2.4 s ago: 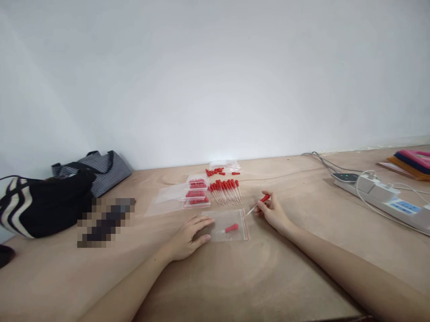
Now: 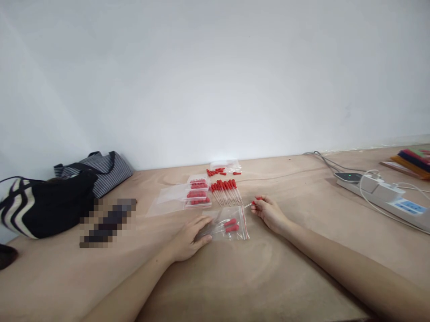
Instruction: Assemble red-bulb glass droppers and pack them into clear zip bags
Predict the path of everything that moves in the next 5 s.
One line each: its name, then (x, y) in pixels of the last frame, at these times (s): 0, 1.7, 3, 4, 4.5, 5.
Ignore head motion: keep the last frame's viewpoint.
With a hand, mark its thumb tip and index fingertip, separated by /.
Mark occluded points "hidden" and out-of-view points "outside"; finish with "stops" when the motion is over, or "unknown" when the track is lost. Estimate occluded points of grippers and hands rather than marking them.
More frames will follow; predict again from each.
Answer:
red-bulb glass dropper: (254, 202) (226, 222) hidden hidden hidden hidden
red-bulb glass dropper: (235, 188) (237, 186) (243, 206) (226, 222) stops
red-bulb glass dropper: hidden hidden (235, 187) (235, 187) (237, 183) (240, 179)
right hand: (253, 201)/(257, 198) (232, 183)/(234, 184) (243, 204)/(247, 202) (236, 220)/(238, 222) unknown

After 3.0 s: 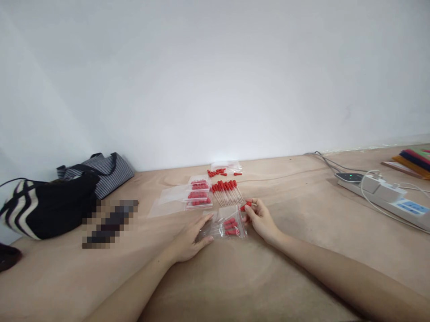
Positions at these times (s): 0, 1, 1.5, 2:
red-bulb glass dropper: (244, 207) (227, 223) stops
red-bulb glass dropper: (236, 188) (236, 188) (238, 183) (240, 180)
left hand: (211, 237)/(215, 215) (207, 237)/(213, 222) (209, 238)/(217, 225) (209, 239)/(217, 226)
right hand: (243, 205)/(247, 203) (237, 220)/(239, 223) unknown

